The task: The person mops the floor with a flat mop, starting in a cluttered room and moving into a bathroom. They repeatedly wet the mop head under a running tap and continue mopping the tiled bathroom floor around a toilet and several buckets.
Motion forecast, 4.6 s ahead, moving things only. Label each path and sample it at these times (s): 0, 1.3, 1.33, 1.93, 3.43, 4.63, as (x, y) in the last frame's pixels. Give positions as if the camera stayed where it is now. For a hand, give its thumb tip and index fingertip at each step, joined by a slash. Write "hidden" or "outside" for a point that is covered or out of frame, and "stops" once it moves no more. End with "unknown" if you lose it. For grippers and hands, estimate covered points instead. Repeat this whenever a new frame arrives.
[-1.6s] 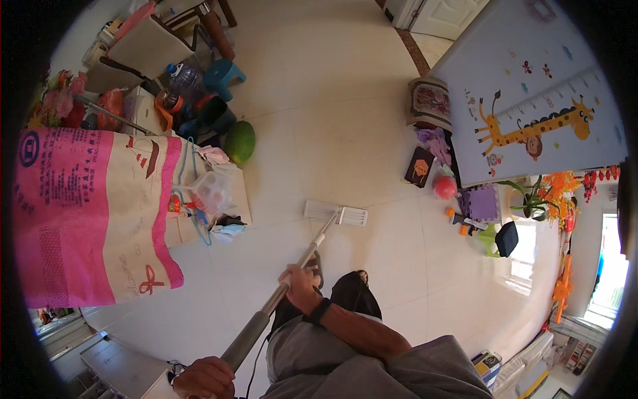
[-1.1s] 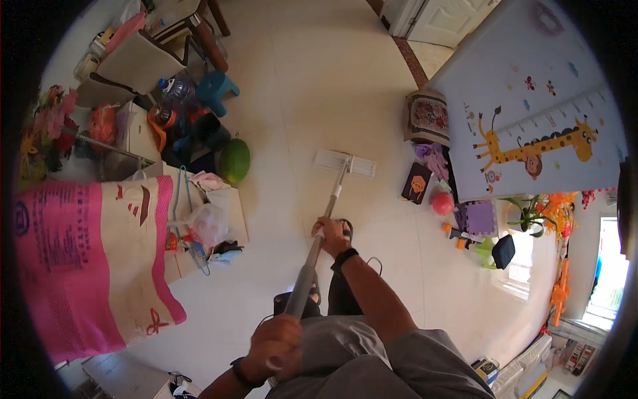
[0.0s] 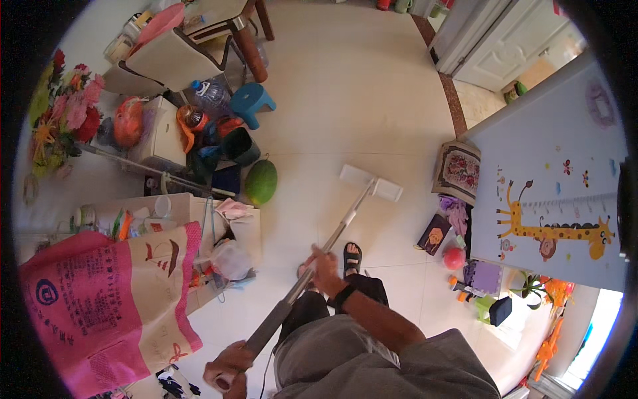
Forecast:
flat mop with gray and silver handle: (349, 216) (394, 95) (392, 93) (256, 111) (301, 23) (395, 22)
left hand: (245, 368)/(243, 365) (359, 145)/(358, 138) (352, 144)/(349, 137) (101, 153)/(112, 163) (177, 15)/(184, 18) outside
right hand: (314, 246)/(313, 254) (378, 128)/(377, 131) (375, 130)/(374, 132) (242, 171)/(240, 166) (277, 66)/(276, 68) (384, 56)/(385, 57)

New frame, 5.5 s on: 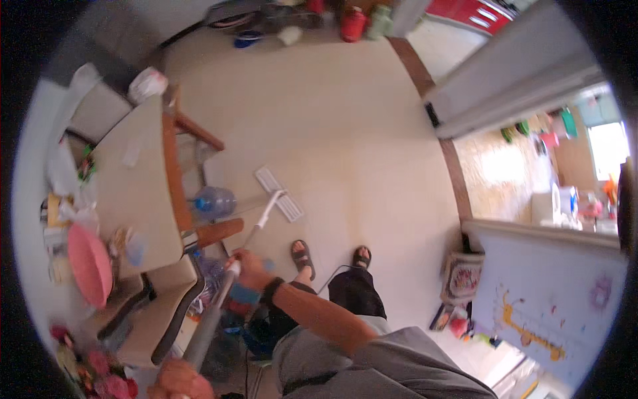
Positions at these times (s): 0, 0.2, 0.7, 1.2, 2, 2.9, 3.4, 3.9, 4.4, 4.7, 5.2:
flat mop with gray and silver handle: (261, 223) (282, 212) (416, 184) (475, 182) (470, 253) (509, 216) (518, 201) (499, 175) (521, 169) (532, 170) (531, 164)
left hand: outside/(188, 398) (168, 391)/(191, 388) (400, 317)/(389, 324) (458, 206)/(452, 210) (486, 348)/(478, 332) (540, 254)/(531, 257) (553, 229)/(548, 222) (522, 154)/(523, 148) (535, 162)/(538, 156) (548, 174)/(551, 170) (545, 154)/(544, 153)
right hand: (232, 248)/(231, 253) (238, 243)/(237, 247) (342, 200)/(341, 204) (425, 183)/(424, 185) (406, 255)/(403, 256) (456, 220)/(454, 224) (466, 203)/(463, 203) (446, 175)/(443, 177) (481, 170)/(478, 170) (499, 171)/(497, 172) (496, 164)/(496, 164)

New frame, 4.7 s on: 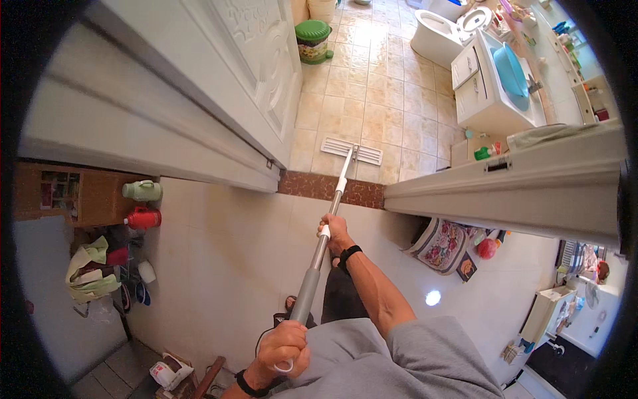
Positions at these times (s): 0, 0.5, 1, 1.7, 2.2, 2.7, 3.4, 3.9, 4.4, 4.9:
flat mop with gray and silver handle: (341, 186) (331, 178) (314, 183) (369, 67) (376, 26) outside outside outside outside outside
left hand: (307, 347)/(299, 352) (264, 361)/(267, 343) (227, 345)/(227, 321) (309, 110)/(304, 102) (340, 19)/(331, 32) outside outside outside outside outside
right hand: (323, 216)/(323, 219) (310, 218)/(309, 221) (291, 226)/(292, 229) (336, 109)/(335, 113) (350, 57)/(350, 59) (362, 18)/(361, 19) outside outside outside outside

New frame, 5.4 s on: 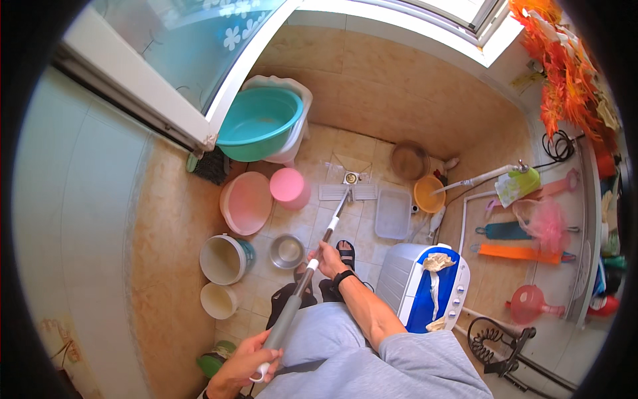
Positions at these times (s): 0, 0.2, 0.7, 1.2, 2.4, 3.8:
flat mop with gray and silver handle: (333, 223) (341, 220) (341, 213) (305, 242) (279, 269) (327, 183)
left hand: (279, 354)/(286, 341) (282, 365)/(290, 360) (260, 394)/(275, 368) (232, 370)/(248, 368) (171, 379)/(195, 359) unknown
right hand: (320, 240)/(316, 245) (331, 234)/(326, 239) (337, 222)/(336, 227) (308, 248)/(310, 252) (282, 270)/(285, 273) (312, 208)/(309, 215)

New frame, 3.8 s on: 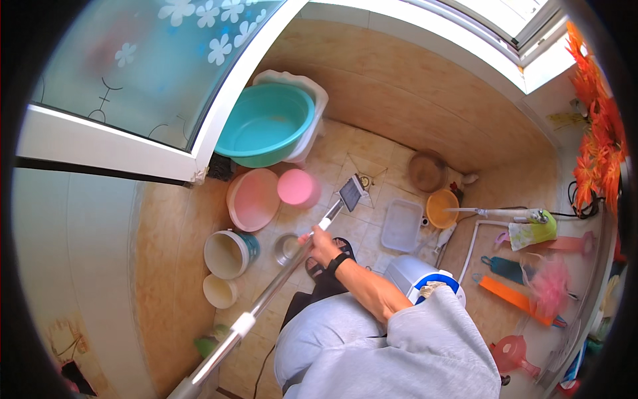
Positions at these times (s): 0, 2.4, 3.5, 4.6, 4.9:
flat mop with gray and silver handle: (324, 224) (315, 268) (440, 199) (411, 65) (402, 59)
left hand: outside outside (373, 188)/(373, 166) (407, 25)/(402, 29) (393, 29)/(388, 31)
right hand: (314, 225)/(311, 231) (274, 241)/(271, 245) (369, 173)/(363, 177) (393, 319)/(387, 313) (387, 351)/(385, 347)

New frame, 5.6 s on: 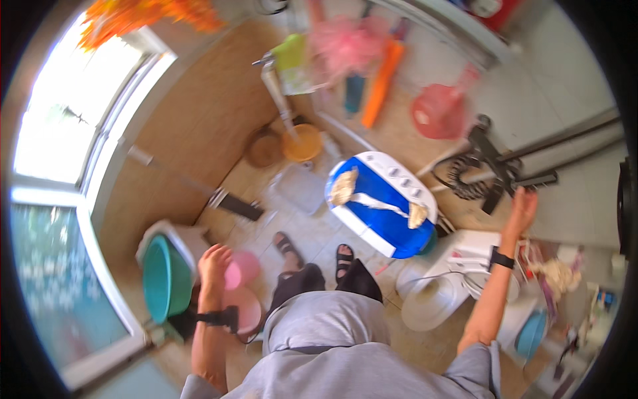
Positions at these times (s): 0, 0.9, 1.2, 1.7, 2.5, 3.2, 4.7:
black spray nozzle with coiled hose: (536, 181) (457, 237) (315, 251) (281, 265) (290, 280) (279, 278) (275, 270)
left hand: (216, 250)/(218, 244) (249, 284)/(257, 277) (311, 271)/(325, 261) (308, 257)/(322, 253) (308, 275)/(320, 276) (294, 271)/(306, 274) (288, 265)/(298, 268)
right hand: (521, 192)/(528, 188) (458, 258)/(457, 245) (342, 263)/(343, 247) (320, 272)/(310, 258) (304, 268)/(305, 272) (290, 267)/(292, 272) (285, 261)/(288, 264)

